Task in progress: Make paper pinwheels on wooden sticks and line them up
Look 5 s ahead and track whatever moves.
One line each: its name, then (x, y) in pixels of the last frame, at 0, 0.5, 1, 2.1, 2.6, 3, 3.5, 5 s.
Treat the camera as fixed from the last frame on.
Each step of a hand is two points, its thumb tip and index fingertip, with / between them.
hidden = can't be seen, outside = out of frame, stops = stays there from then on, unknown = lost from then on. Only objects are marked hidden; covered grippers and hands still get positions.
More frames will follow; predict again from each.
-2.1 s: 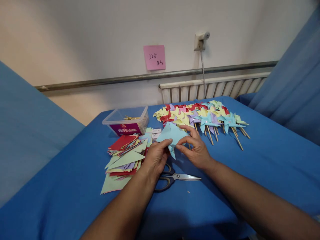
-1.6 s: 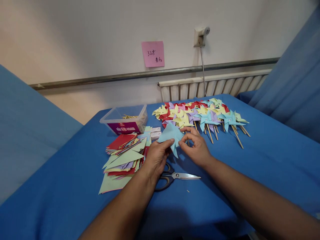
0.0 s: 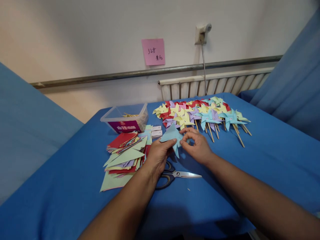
light blue paper pinwheel: (173, 137) (172, 136) (172, 137) (180, 145) (180, 138) (177, 138) (173, 134) (176, 138)
left hand: (179, 139)/(176, 136) (179, 139)/(176, 137) (178, 140)/(176, 137) (179, 148)/(176, 141) (181, 141)/(179, 141) (175, 139)/(175, 138) (172, 138)/(171, 133) (179, 140)/(177, 142)
right hand: (182, 142)/(184, 145) (182, 142)/(184, 145) (181, 141)/(183, 143) (178, 147)/(181, 140) (179, 138)/(183, 135) (182, 139)/(184, 126) (177, 147)/(175, 145) (181, 140)/(183, 144)

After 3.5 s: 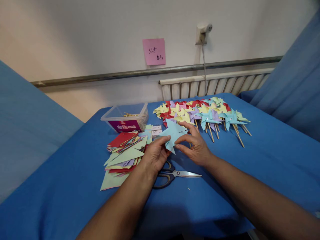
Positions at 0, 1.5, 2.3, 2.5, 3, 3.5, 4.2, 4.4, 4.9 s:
light blue paper pinwheel: (174, 134) (177, 137) (177, 137) (177, 137) (178, 137) (177, 137) (185, 155) (182, 152) (180, 139)
left hand: (173, 137)/(171, 132) (179, 139)/(177, 141) (180, 139)/(176, 143) (180, 140)/(176, 142) (180, 139)/(176, 142) (179, 139)/(175, 142) (181, 155)/(179, 149) (180, 152)/(178, 144) (182, 140)/(178, 141)
right hand: (177, 147)/(175, 145) (181, 139)/(184, 144) (181, 140)/(183, 145) (181, 140)/(183, 144) (181, 140)/(184, 145) (181, 140)/(182, 140) (181, 153)/(178, 143) (179, 150)/(179, 141) (181, 136)/(185, 132)

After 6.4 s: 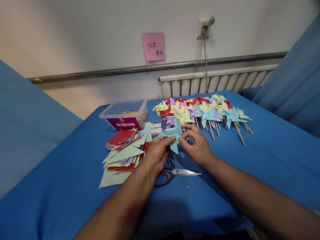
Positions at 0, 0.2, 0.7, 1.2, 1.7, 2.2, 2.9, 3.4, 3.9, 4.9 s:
light blue paper pinwheel: (174, 135) (175, 135) (175, 135) (175, 135) (178, 139) (180, 139) (156, 125) stops
left hand: (178, 138)/(175, 136) (178, 137)/(175, 138) (179, 138)/(176, 139) (179, 138)/(175, 141) (179, 142)/(177, 144) (184, 141)/(177, 141) (157, 126)/(151, 129) stops
right hand: (180, 139)/(182, 142) (181, 139)/(183, 142) (180, 139)/(183, 142) (180, 140)/(182, 143) (180, 136)/(182, 131) (178, 139)/(183, 132) (173, 147)/(168, 147) (162, 146)/(159, 143) unknown

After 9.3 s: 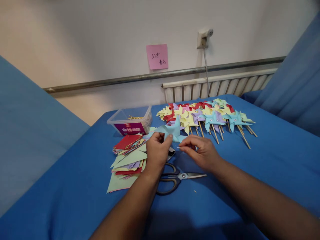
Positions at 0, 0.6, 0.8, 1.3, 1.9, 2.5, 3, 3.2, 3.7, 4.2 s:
light blue paper pinwheel: (169, 132) (180, 136) (179, 136) (179, 136) (180, 135) (179, 133) (182, 135) stops
small metal pin: (178, 147) (184, 139) (184, 139) (183, 140) (183, 140) (183, 140) hidden hidden hidden hidden
left hand: (173, 135)/(169, 138) (184, 140)/(179, 142) (183, 140)/(177, 143) (183, 140)/(177, 141) (183, 141)/(179, 143) (183, 142)/(181, 140) (183, 141)/(180, 141) (183, 141)/(180, 142) (184, 141)/(180, 144) (185, 142)/(181, 139)
right hand: (181, 148)/(180, 149) (187, 140)/(186, 142) (187, 140)/(185, 142) (186, 140)/(185, 142) (187, 140)/(185, 142) (185, 141)/(186, 142) (183, 140)/(184, 136) (183, 141)/(185, 140) stops

